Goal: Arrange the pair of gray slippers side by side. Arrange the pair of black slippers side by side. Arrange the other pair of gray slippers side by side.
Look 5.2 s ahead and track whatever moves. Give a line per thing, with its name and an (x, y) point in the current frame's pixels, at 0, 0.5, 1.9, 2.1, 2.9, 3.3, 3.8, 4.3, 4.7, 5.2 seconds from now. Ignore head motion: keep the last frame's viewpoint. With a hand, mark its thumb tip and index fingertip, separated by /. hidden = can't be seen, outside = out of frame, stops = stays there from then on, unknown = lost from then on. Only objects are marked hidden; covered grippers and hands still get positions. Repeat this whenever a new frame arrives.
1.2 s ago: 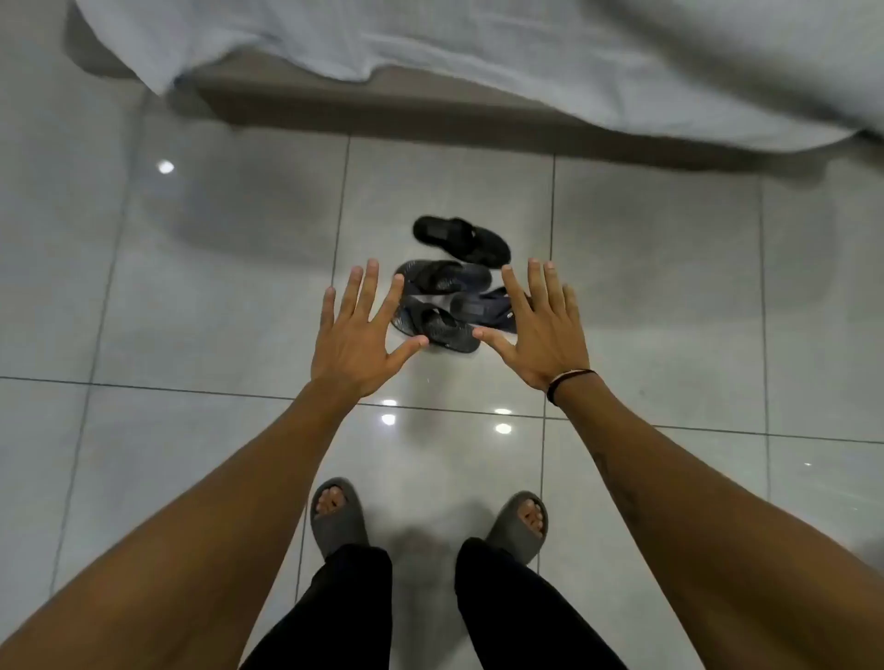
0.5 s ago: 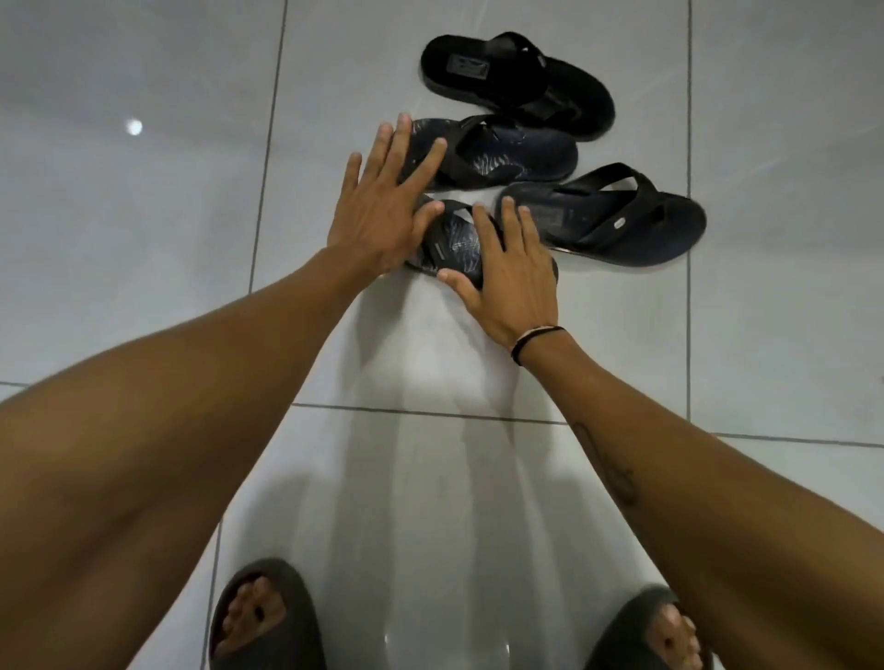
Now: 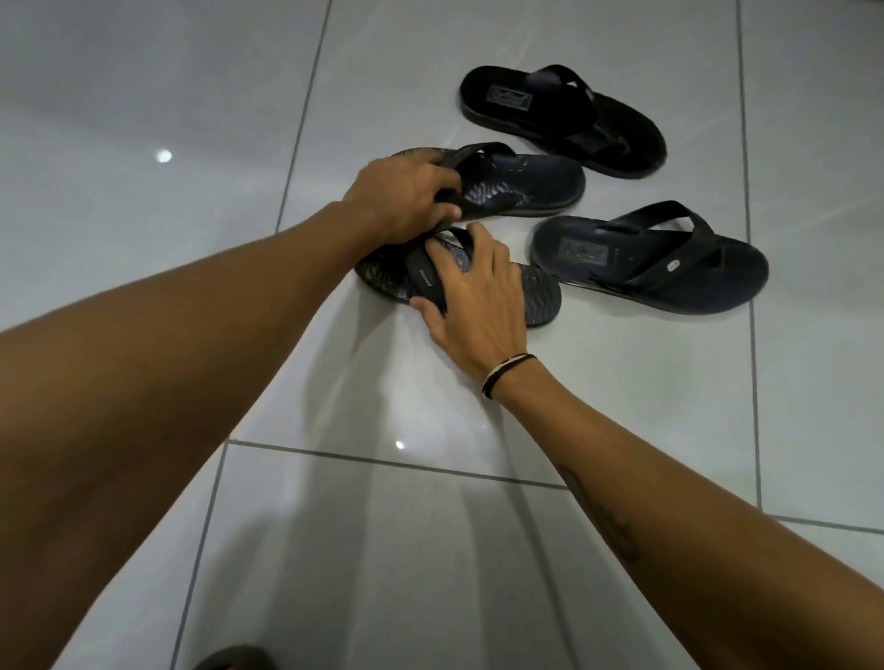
gray patterned flip-flop: (489, 182) (326, 186) (324, 230) (324, 230) (324, 230) (324, 230) (324, 230) (324, 230) (313, 242) (182, 231)
gray patterned flip-flop: (456, 279) (383, 242) (408, 249) (408, 249) (408, 249) (408, 249) (408, 249) (408, 249) (384, 252) (242, 242)
black flip-flop with silver strap badge: (649, 263) (649, 263) (649, 263) (649, 263) (623, 257) (624, 258) (619, 265) stops
black flip-flop: (564, 120) (564, 120) (564, 120) (564, 120) (713, 224) (716, 231) (721, 279) (705, 285) (705, 285) hidden
left hand: (457, 210)/(454, 189) (322, 231)/(303, 208) (374, 172)/(351, 137) (512, 219)/(506, 170) (585, 239)/(583, 231) (645, 307)/(631, 222) (599, 313)/(647, 236) (561, 282)/(584, 143) (324, 317)/(332, 187) (178, 312)/(204, 175)
right hand: (418, 301)/(440, 246) (409, 285)/(370, 214) (439, 219)/(447, 112) (556, 155)/(560, 94) (698, 248)/(702, 236) (699, 223)/(699, 190) (697, 266)/(702, 231) (569, 237)/(605, 120) (384, 318)/(393, 193) (231, 316)/(254, 186)

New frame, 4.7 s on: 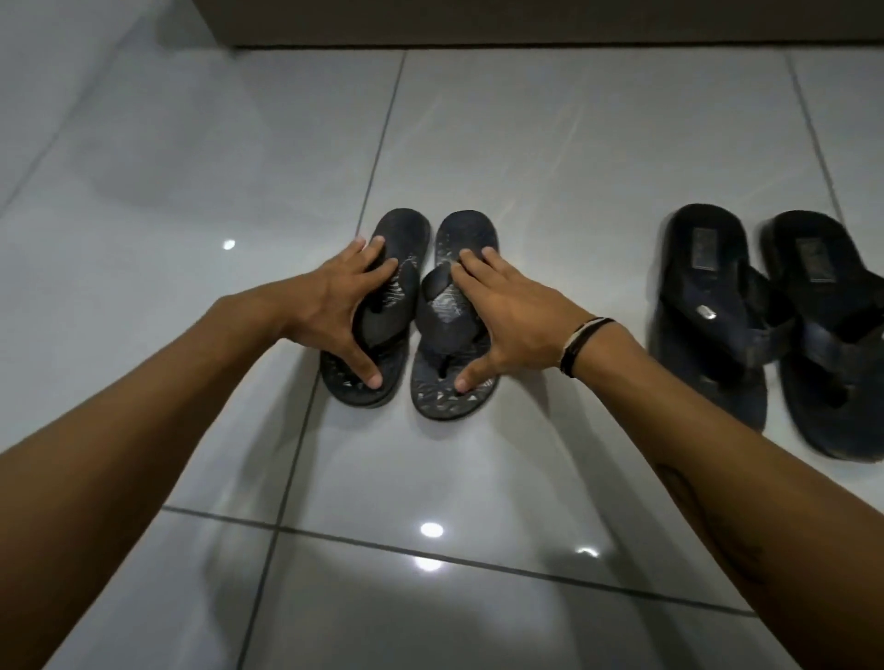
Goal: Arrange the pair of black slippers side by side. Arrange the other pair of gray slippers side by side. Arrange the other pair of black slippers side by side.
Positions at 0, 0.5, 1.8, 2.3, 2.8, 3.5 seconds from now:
gray patterned flip-flop: (380, 307) (251, 301) hidden hidden hidden hidden
gray patterned flip-flop: (454, 315) (309, 309) (353, 281) hidden hidden hidden
black flip-flop with silver strap badge: (711, 321) (711, 321) (722, 325) outside outside outside
black flip-flop: (826, 334) hidden (865, 336) outside outside outside
left hand: (390, 385)/(397, 253) (239, 382)/(275, 249) (738, 407)/(733, 257) outside outside outside
right hand: (453, 386)/(458, 256) (292, 386)/(321, 256) (827, 376)/(846, 254) outside outside outside

